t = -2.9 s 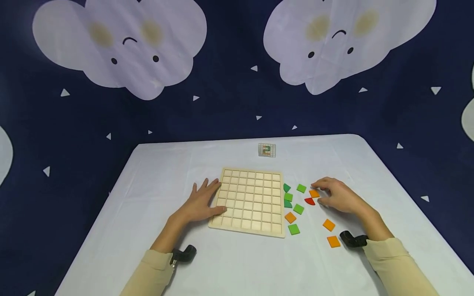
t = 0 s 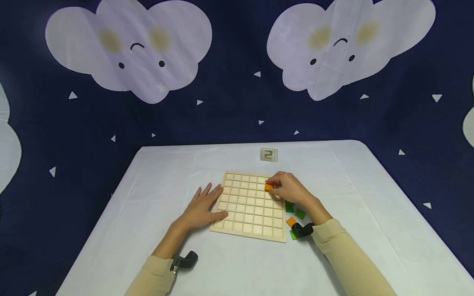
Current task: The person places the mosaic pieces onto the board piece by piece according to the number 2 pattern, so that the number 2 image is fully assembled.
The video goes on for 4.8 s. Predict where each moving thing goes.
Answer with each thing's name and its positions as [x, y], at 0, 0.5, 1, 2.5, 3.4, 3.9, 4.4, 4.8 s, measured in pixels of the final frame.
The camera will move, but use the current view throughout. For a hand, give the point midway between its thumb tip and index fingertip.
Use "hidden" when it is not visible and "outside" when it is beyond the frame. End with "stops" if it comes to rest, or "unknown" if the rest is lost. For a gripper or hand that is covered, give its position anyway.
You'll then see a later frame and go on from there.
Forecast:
orange square tile: [269, 187] [263, 187] [257, 185] [244, 185] stops
right hand: [268, 188] [262, 186] [256, 185] [243, 186] [249, 183] [259, 180] [271, 183] [279, 184]

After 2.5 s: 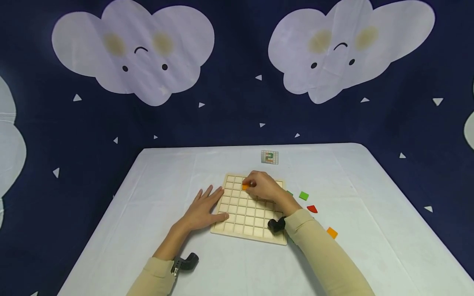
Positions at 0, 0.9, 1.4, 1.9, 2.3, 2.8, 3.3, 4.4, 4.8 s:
right hand: [244, 188] [250, 185] [260, 182] [272, 185] [280, 186] [289, 186] [298, 190] [307, 195] [306, 196]

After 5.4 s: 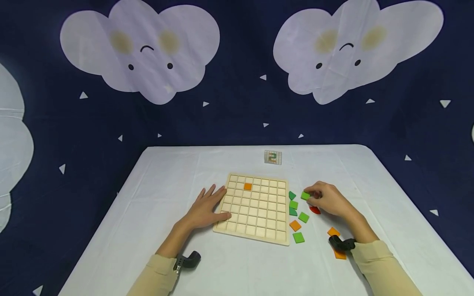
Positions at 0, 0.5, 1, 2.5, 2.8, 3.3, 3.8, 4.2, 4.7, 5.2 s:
light green square tile: [305, 196] [297, 191] [284, 189] [264, 187] [262, 187] [256, 188] stops
right hand: [307, 197] [297, 192] [285, 189] [265, 186] [262, 186] [258, 188] [256, 188] [263, 183] [277, 184] [285, 190]

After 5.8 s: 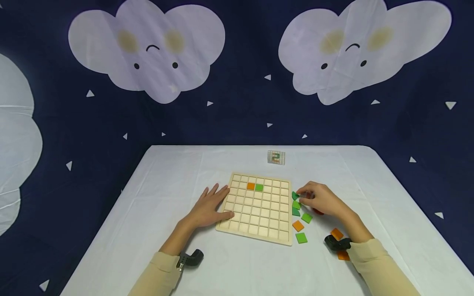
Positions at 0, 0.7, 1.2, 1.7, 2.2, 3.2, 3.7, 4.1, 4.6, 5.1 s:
right hand: [298, 198] [302, 199] [298, 197] [296, 196] [298, 195] [295, 196] [295, 196] [297, 194] [296, 194] [291, 190]

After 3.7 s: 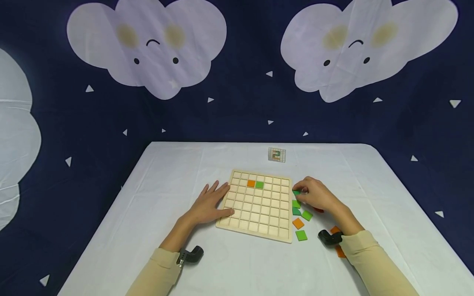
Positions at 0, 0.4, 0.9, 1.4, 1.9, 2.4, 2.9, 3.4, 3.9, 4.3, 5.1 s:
dark green quarter-circle tile: [297, 192] [298, 192] [298, 192] [293, 188] [280, 185] [271, 185] stops
right hand: [296, 194] [297, 192] [297, 192] [292, 188] [279, 185] [269, 186] [265, 187] [269, 185] [285, 191] [293, 197] [297, 205]

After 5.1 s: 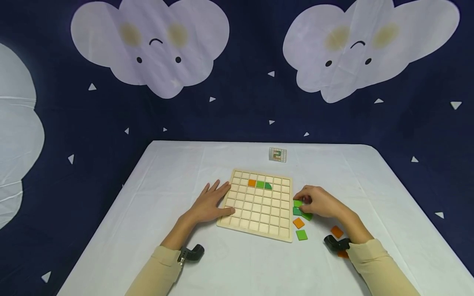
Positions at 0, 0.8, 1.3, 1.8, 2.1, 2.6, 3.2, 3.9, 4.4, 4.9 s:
light green square tile: [298, 203] [288, 197] [280, 193] [272, 192] [270, 192] stops
right hand: [298, 204] [288, 196] [279, 193] [271, 193] [269, 193] [267, 194] [277, 194] [298, 196] [306, 200] [306, 203]

